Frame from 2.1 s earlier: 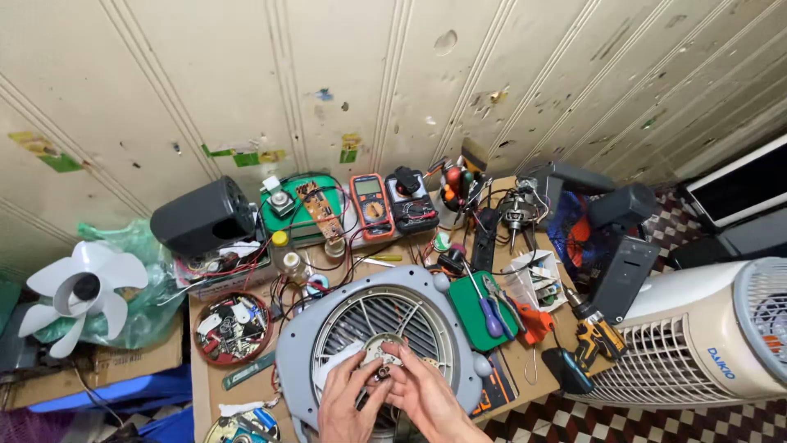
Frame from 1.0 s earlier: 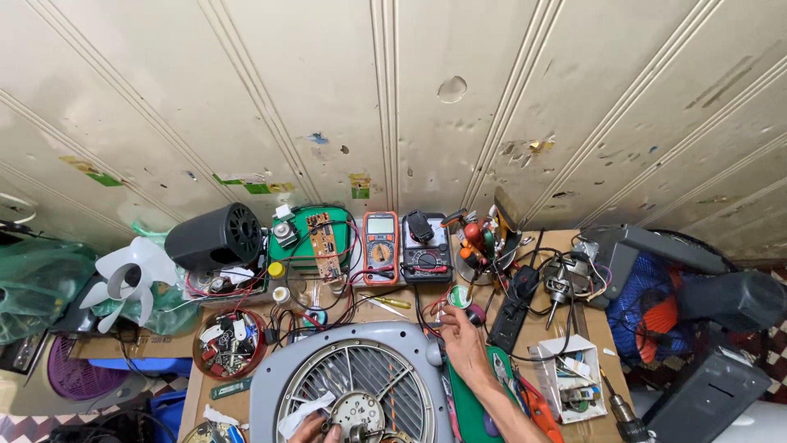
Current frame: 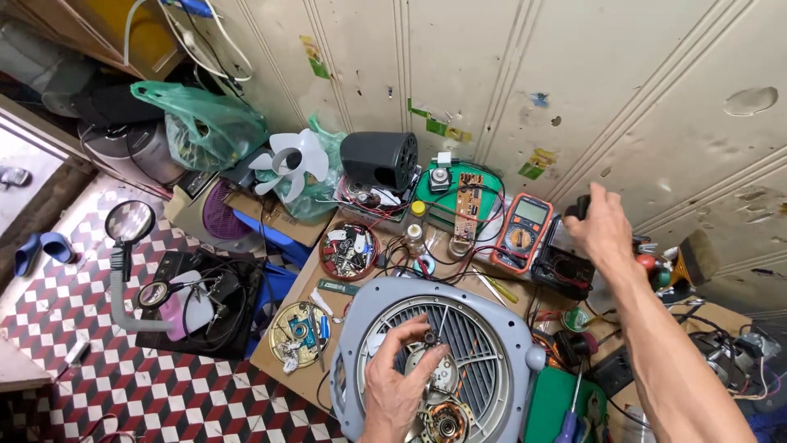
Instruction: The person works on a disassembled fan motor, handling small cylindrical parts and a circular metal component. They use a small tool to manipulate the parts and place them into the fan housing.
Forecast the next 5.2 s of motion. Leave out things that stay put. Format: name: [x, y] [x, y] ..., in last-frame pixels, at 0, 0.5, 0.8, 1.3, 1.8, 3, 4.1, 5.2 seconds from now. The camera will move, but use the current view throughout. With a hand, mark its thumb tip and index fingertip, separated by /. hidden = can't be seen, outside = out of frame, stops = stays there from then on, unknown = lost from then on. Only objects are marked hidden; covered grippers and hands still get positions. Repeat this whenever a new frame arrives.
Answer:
black headlamp flashlight with orange rim: [579, 209] [499, 366] [476, 369] [468, 373] stops
small round metal bushing: [429, 336] [439, 338] [440, 343] [439, 348] [439, 349] [443, 352] stops
left hand: [442, 351]/[424, 330] [449, 353]/[436, 329] [449, 358]/[439, 328] [446, 363]/[437, 333] [444, 364]/[437, 335] [448, 367]/[445, 339] [446, 367]/[444, 338] [451, 374]/[438, 347]
right hand: [571, 222]/[594, 190] [522, 347]/[499, 341] [501, 353]/[482, 349] [493, 354]/[474, 350] [492, 355]/[472, 351] stops

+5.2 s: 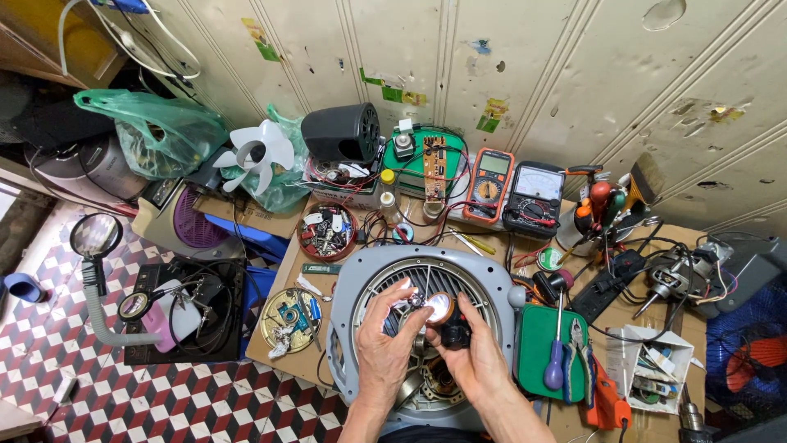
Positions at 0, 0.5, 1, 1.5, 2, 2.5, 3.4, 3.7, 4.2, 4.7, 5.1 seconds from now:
black headlamp flashlight with orange rim: [448, 319] [446, 321] [447, 322] [447, 322] [447, 322] [447, 323] [453, 303] [456, 282] [450, 281] [458, 285] [503, 307]
left hand: [427, 314]/[412, 293] [429, 314]/[411, 294] [430, 313]/[411, 295] [431, 315]/[410, 297] [429, 314]/[410, 296] [426, 315]/[415, 293] [414, 309]/[402, 278] [414, 310]/[404, 287] [413, 311]/[405, 285] [416, 308]/[409, 287] [422, 304]/[421, 282]
right hand: [465, 297]/[444, 300] [463, 299]/[444, 302] [463, 299]/[445, 303] [463, 298]/[444, 303] [463, 299]/[445, 303] [464, 299]/[445, 303] [468, 284]/[458, 280] [460, 265]/[461, 257] [454, 257]/[456, 250] [468, 271]/[460, 264] [506, 298]/[505, 285]

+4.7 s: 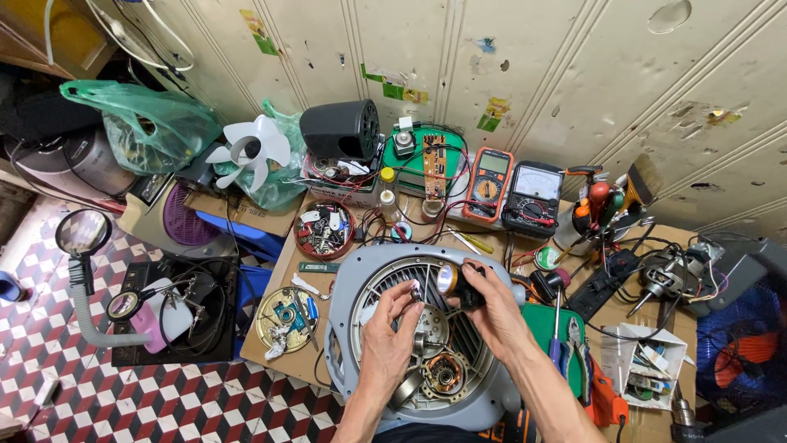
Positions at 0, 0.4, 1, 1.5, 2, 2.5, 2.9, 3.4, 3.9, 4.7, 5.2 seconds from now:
black headlamp flashlight with orange rim: [460, 283] [504, 305] [514, 293] [525, 179] [534, 174] stops
small round metal bushing: [416, 293] [423, 290] [429, 275] [430, 270] [427, 260] [422, 285] [403, 301] [399, 310] [407, 313] [411, 309] [412, 306]
left hand: [419, 306]/[411, 286] [425, 302]/[424, 280] [427, 283]/[430, 266] [424, 280]/[426, 263] [426, 270]/[429, 251] [409, 290]/[424, 275] [391, 311]/[406, 299] [386, 319]/[396, 305] [392, 320]/[401, 308] [396, 316]/[403, 304] [393, 306]/[410, 302]
right hand: [469, 269]/[461, 262] [507, 296]/[505, 283] [514, 283]/[519, 268] [520, 187]/[532, 154] [505, 206]/[512, 187] [437, 293]/[438, 285] [407, 315]/[412, 307] [404, 325]/[410, 319] [412, 329]/[417, 320] [413, 326]/[418, 318] [422, 322]/[423, 316]

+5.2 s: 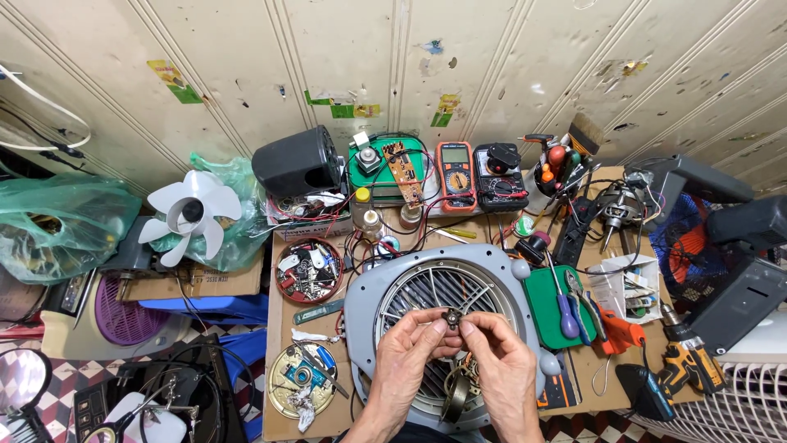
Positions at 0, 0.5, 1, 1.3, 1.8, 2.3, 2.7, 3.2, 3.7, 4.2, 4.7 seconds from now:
small round metal bushing: [453, 317] [457, 321] [460, 324] [460, 323] [456, 323] [451, 326] [450, 327] [453, 333] [435, 370] [446, 382] [447, 382]
left hand: [440, 324]/[447, 314] [448, 332]/[449, 318] [451, 337]/[451, 323] [451, 336]/[452, 318] [442, 327]/[451, 318] [437, 324]/[449, 329] [435, 325]/[448, 331] [433, 329]/[443, 329] [291, 390]/[293, 385] stops
right hand: [467, 329]/[463, 322] [471, 325]/[464, 319] [474, 327]/[465, 325] [475, 327]/[466, 325] [473, 329]/[465, 325] [470, 330]/[461, 330] [470, 331]/[463, 332] [468, 334]/[459, 333] [442, 368]/[436, 363] [454, 381]/[450, 378] [455, 380]/[450, 377]

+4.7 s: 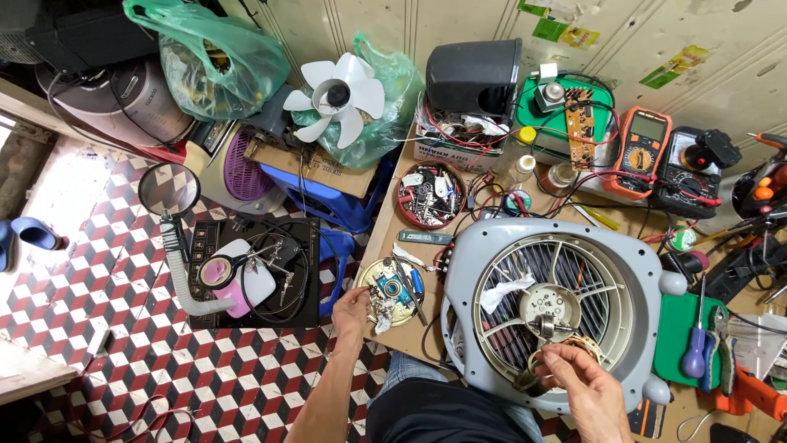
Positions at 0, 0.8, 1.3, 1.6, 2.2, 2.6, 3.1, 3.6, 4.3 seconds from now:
small round metal bushing: [541, 354] [537, 355] [530, 351] [521, 348] [521, 353] [513, 341] [502, 327] [555, 374] [627, 440]
small crumpled dirty tissue: [382, 319] [382, 319] [382, 319] [377, 312] [387, 308] [382, 303] [493, 326] [531, 368] [607, 437]
left hand: [367, 291]/[368, 288] [378, 276]/[379, 273] [380, 304]/[372, 294] [386, 321]/[370, 305] [391, 314]/[383, 307] [391, 309]/[390, 293] [494, 340]/[496, 313] [512, 368]/[541, 346] [580, 385]/[581, 346]
right hand: [554, 356]/[544, 351] [548, 355]/[539, 351] [539, 350]/[531, 346] [531, 347]/[523, 342] [533, 352]/[525, 347] [512, 350]/[503, 346] [508, 338]/[490, 322] [554, 361]/[530, 348] [623, 437]/[607, 428]

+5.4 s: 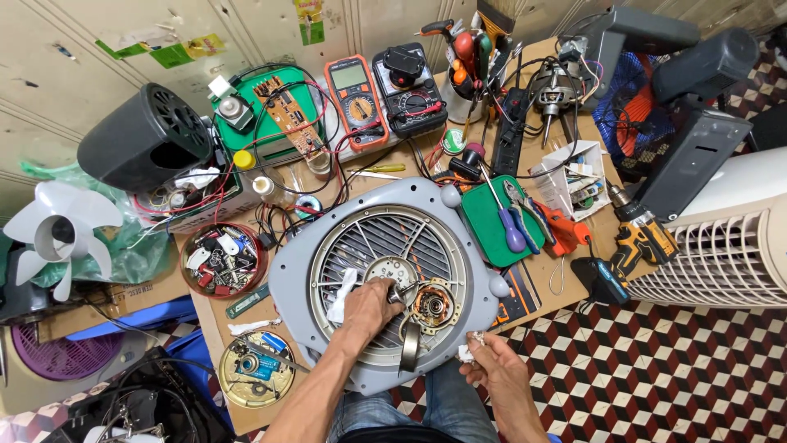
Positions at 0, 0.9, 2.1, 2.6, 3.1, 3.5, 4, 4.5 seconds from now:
small round metal bushing: [476, 336] [414, 301] hidden hidden [384, 317] [367, 354] [347, 400] hidden
metal motor rotor with shaft: [393, 293] [363, 335] [357, 354] [367, 359] [342, 327] [346, 326] [322, 365] [330, 360]
small crumpled dirty tissue: [466, 352] [412, 325] hidden [387, 347] [396, 343] [366, 348] [326, 393] hidden
left hand: [401, 309]/[390, 285] [343, 332]/[366, 324] [330, 339]/[364, 343] [366, 391]/[355, 351] [318, 334]/[339, 325] [333, 335]/[342, 326] [309, 381]/[320, 355] [313, 369]/[327, 358]
right hand: [473, 341]/[464, 340] [418, 309]/[416, 289] [377, 350]/[371, 325] [388, 339]/[384, 334] [395, 334]/[391, 319] [363, 352]/[365, 331] [334, 378]/[334, 377] [345, 367]/[338, 358]

